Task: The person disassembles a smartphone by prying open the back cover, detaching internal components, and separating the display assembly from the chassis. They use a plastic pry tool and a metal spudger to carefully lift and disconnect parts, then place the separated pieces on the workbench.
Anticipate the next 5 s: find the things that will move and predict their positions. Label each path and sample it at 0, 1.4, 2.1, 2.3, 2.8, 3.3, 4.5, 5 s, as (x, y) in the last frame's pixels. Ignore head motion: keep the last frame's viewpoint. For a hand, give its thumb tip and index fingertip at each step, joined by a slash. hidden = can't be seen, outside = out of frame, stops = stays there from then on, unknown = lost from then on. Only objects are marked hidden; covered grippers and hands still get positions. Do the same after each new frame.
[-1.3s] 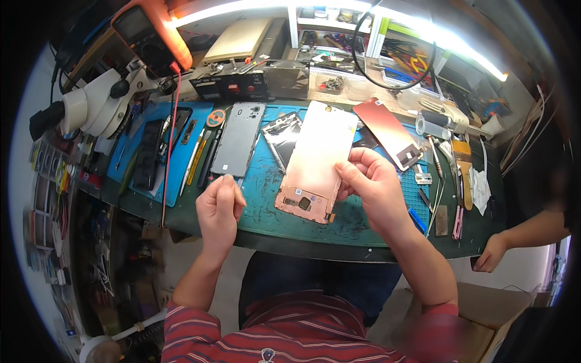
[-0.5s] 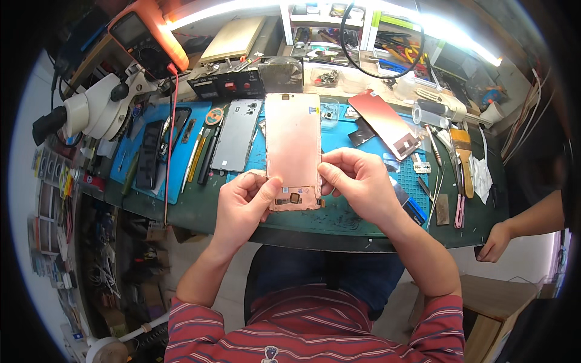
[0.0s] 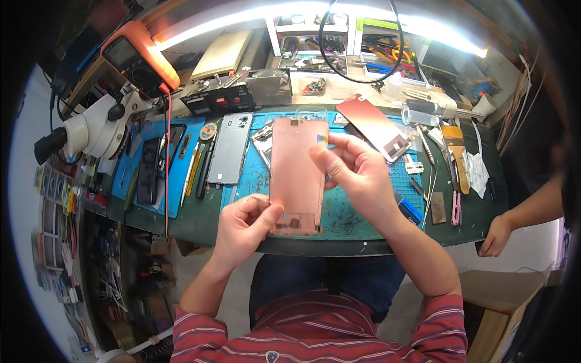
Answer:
copper-backed display panel: (298, 176) (465, 156) stops
phone chassis: (263, 145) (263, 145) (263, 145) (263, 145) (263, 145) (263, 145) (275, 165) (278, 167)
blue-handled flat pry tool: (408, 210) (408, 210) (396, 207) (441, 186) (444, 193) (446, 200) stops
left hand: (279, 209)/(278, 216) (288, 219)/(294, 221) (274, 221)/(285, 210) (260, 223)/(287, 221) (257, 232)/(284, 216) (242, 203)/(236, 174) (247, 125)/(259, 117) (249, 127)/(257, 116)
right hand: (322, 155)/(318, 145) (477, 187)/(472, 181) (400, 215)/(403, 202) (432, 194)/(443, 179) (411, 193)/(416, 181) (313, 199)/(321, 166) (278, 211)/(282, 156) (286, 210)/(289, 162)

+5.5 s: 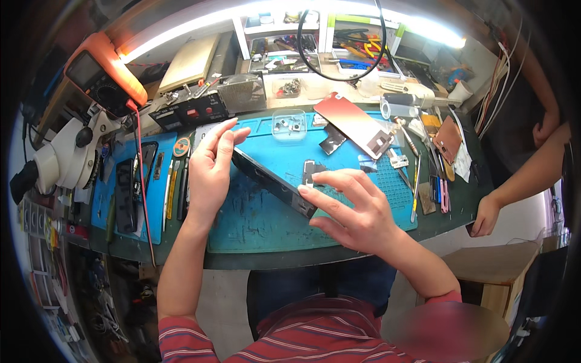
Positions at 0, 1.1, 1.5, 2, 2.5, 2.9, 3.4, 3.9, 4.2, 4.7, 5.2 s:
left hand: (227, 133)/(236, 121) (234, 136)/(247, 136) (228, 138)/(241, 139) (233, 136)/(245, 139) (231, 135)/(243, 137) (223, 136)/(235, 139) (228, 134)/(241, 137) (225, 134)/(236, 136) (218, 136)/(232, 137) (224, 134)/(236, 136) (226, 134)/(238, 138)
right hand: (314, 222)/(302, 192) (332, 270)/(303, 184) (311, 266)/(277, 180) (359, 233)/(378, 230) (340, 219)/(340, 214) (419, 152)/(423, 141) (367, 237)/(371, 240) (438, 139)/(458, 124) (441, 166)/(444, 154) (402, 176)/(403, 165) (454, 151)/(472, 131)

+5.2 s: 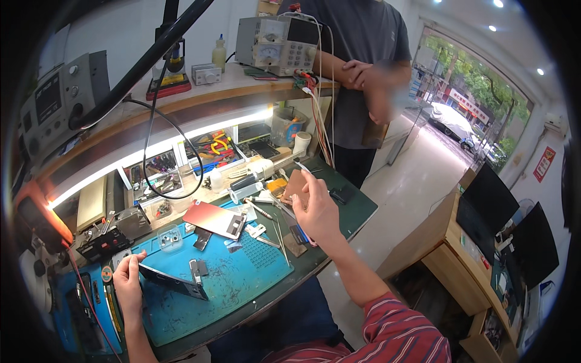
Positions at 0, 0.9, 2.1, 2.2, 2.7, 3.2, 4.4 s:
phone chassis: (173, 282) (175, 281) (185, 274) (191, 278) (197, 261) (199, 245) (208, 302)
small black and silver phone module: (198, 269) (198, 269) (198, 269) (198, 269) (198, 269) (234, 284) hidden
left hand: (132, 257)/(142, 257) (135, 256)/(144, 256) (114, 254)/(123, 241) (119, 255)/(124, 243) (137, 259)/(136, 245) (245, 287)/(235, 278) (218, 320)/(188, 277)
right hand: (297, 197)/(303, 174) (272, 226)/(277, 240) (187, 259)/(185, 258) (189, 262)/(188, 264) (202, 242)/(199, 247) (206, 226)/(207, 232) (197, 285)/(197, 282)

